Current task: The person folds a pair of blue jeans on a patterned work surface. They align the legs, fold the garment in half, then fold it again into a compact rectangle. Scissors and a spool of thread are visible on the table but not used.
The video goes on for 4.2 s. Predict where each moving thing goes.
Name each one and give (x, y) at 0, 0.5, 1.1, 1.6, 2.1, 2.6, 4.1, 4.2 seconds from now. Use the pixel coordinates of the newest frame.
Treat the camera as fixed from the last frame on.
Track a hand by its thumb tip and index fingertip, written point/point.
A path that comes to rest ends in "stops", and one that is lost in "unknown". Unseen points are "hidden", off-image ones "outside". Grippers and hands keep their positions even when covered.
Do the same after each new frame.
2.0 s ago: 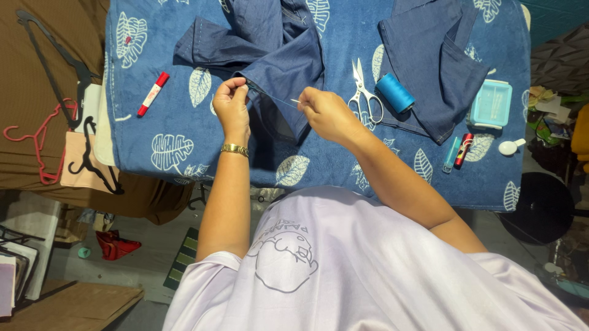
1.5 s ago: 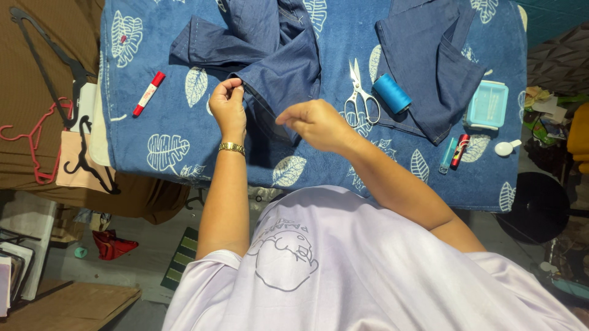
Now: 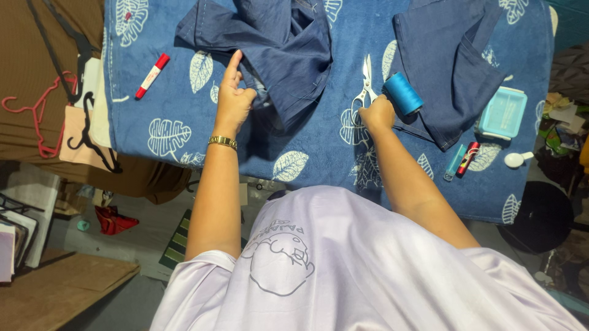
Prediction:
blue denim drawstring shorts: (274, 41) (268, 39) (262, 38) (260, 37) (265, 38) (260, 44) (277, 46) (279, 42)
silver scissors: (367, 88) (356, 96) (252, 125) (236, 110) (241, 122) (368, 85) hidden (391, 91)
left hand: (252, 95)/(238, 55) (249, 102)/(249, 95) (227, 89)/(230, 89) (228, 91)/(233, 90) (224, 85)/(227, 84) (306, 49)/(310, 50) (295, 87)/(296, 64) (301, 101)/(304, 94)
right hand: (359, 109)/(378, 103) (344, 103)/(355, 105) (271, 127)/(280, 150) (258, 104)/(266, 133) (257, 125)/(273, 142) (360, 92)/(360, 105) (352, 80)/(367, 62) (327, 70)/(344, 58)

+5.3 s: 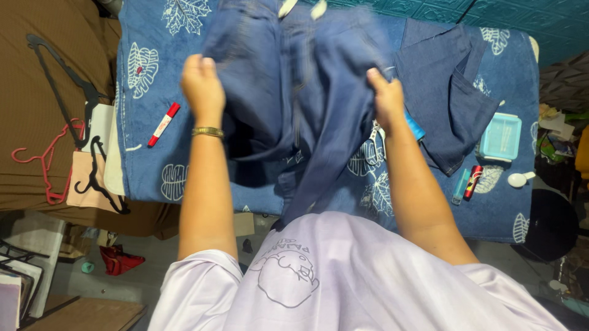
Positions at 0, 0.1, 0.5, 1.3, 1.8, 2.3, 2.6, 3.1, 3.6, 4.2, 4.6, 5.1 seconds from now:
blue denim drawstring shorts: (296, 92) (302, 97) (300, 117) (302, 71) (296, 85) (294, 84) (296, 86) (287, 95) (334, 80) (329, 97) (273, 108) (260, 106)
left hand: (207, 58)/(203, 56) (200, 72)/(197, 71) (253, 128)/(237, 123) (217, 61)/(174, 42) (300, 158)/(284, 138) (248, 145)/(232, 143) (244, 140)/(246, 139) (230, 171)/(214, 163) (341, 195)/(357, 174) (289, 129)/(283, 88) (160, 133)/(141, 122) (184, 93)/(177, 93)
right hand: (371, 74)/(368, 71) (379, 76)/(384, 71) (349, 125)/(369, 115) (378, 67)/(397, 48) (312, 141)/(302, 116) (292, 151)/(283, 147) (280, 133)/(271, 127) (305, 139)/(298, 134) (312, 115)/(322, 84) (291, 163)/(275, 160) (271, 173)/(250, 161) (273, 75)/(277, 70)

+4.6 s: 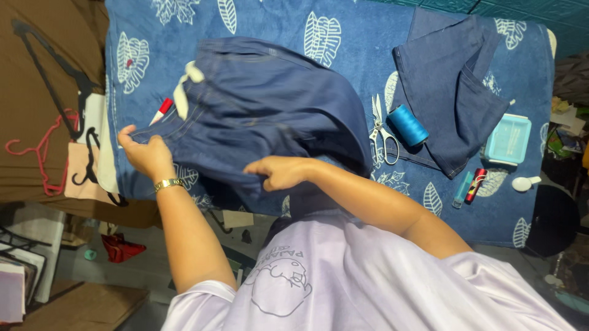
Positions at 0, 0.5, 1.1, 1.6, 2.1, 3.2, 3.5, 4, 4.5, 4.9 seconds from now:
blue denim drawstring shorts: (271, 115) (257, 112) (267, 110) (268, 106) (218, 90) (254, 114) (258, 116) (259, 125) (272, 118) (269, 114)
left hand: (154, 140)/(133, 129) (179, 96)/(172, 97) (202, 90)/(188, 90) (186, 75)/(172, 75) (58, 76)/(36, 72) (164, 140)/(148, 145) (162, 141)/(142, 139) (302, 93)/(296, 80) (321, 65)/(320, 63) (336, 59)/(333, 62)
right hand: (268, 187)/(246, 174) (272, 82)/(277, 76) (287, 66)/(293, 64) (314, 90)/(317, 94) (376, 77)/(374, 71) (338, 83)/(350, 82) (366, 79)/(382, 80) (352, 111)/(364, 105) (359, 110)/(365, 107) (349, 108)/(353, 107)

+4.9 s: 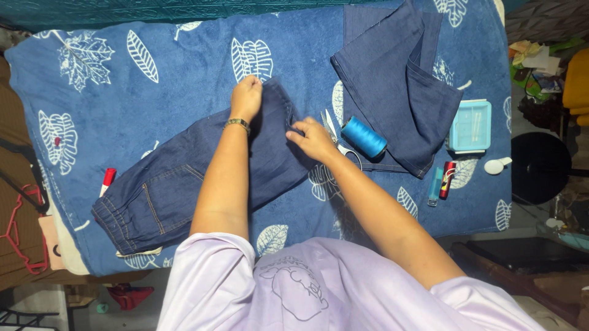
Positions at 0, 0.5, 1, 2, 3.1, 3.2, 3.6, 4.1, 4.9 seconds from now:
blue denim drawstring shorts: (204, 170) (216, 165) (205, 168) (203, 161) (220, 167) (225, 167) (203, 177) (196, 186) (198, 186)
left hand: (259, 83)/(259, 86) (246, 82)/(247, 87) (264, 95)/(262, 87) (275, 88)/(285, 84) (234, 86)/(224, 60) (226, 116)/(210, 99) (213, 193)/(188, 175) (201, 224)/(175, 201) (81, 226)/(80, 225)
right hand: (289, 136)/(294, 130) (301, 151)/(307, 150) (291, 152)/(294, 144) (296, 162)/(307, 142) (311, 138)/(327, 128) (313, 137)/(326, 128) (284, 147)/(288, 124) (206, 202)/(197, 176) (232, 103)/(237, 99)

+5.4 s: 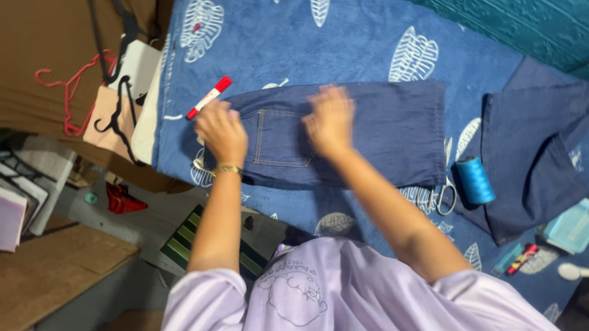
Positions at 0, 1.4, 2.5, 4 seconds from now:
blue denim drawstring shorts: (327, 135) (330, 130) (397, 73) (340, 128)
left hand: (236, 113)/(228, 105) (259, 103)/(253, 90) (214, 97)/(225, 83) (306, 151)/(276, 116)
right hand: (310, 120)/(314, 100) (435, 77)/(438, 81) (551, 72)/(565, 66) (425, 150)/(453, 137)

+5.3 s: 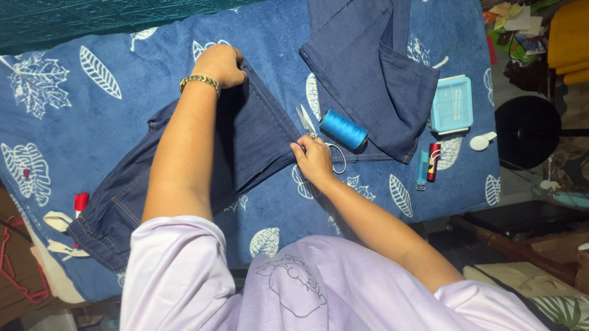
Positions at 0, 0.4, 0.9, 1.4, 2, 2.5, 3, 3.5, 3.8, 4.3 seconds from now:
blue denim drawstring shorts: (189, 161) (181, 164) (177, 166) (178, 163) (179, 158) (182, 163) (174, 181) stops
left hand: (238, 75)/(239, 64) (234, 73)/(236, 63) (235, 66)/(232, 62) (237, 63)/(233, 61) (239, 61)/(237, 59) (243, 67)/(241, 63) (211, 112)/(205, 104) (163, 140)/(161, 136) (147, 135)/(149, 137) (134, 125)/(135, 120)
right hand: (291, 144)/(298, 146) (291, 143)/(299, 145) (292, 140)/(298, 142) (293, 140)/(301, 144) (291, 140)/(303, 145) (294, 143)/(302, 134) (238, 136)/(240, 109) (238, 142)/(240, 112) (238, 142)/(240, 111) (238, 141)/(244, 108)

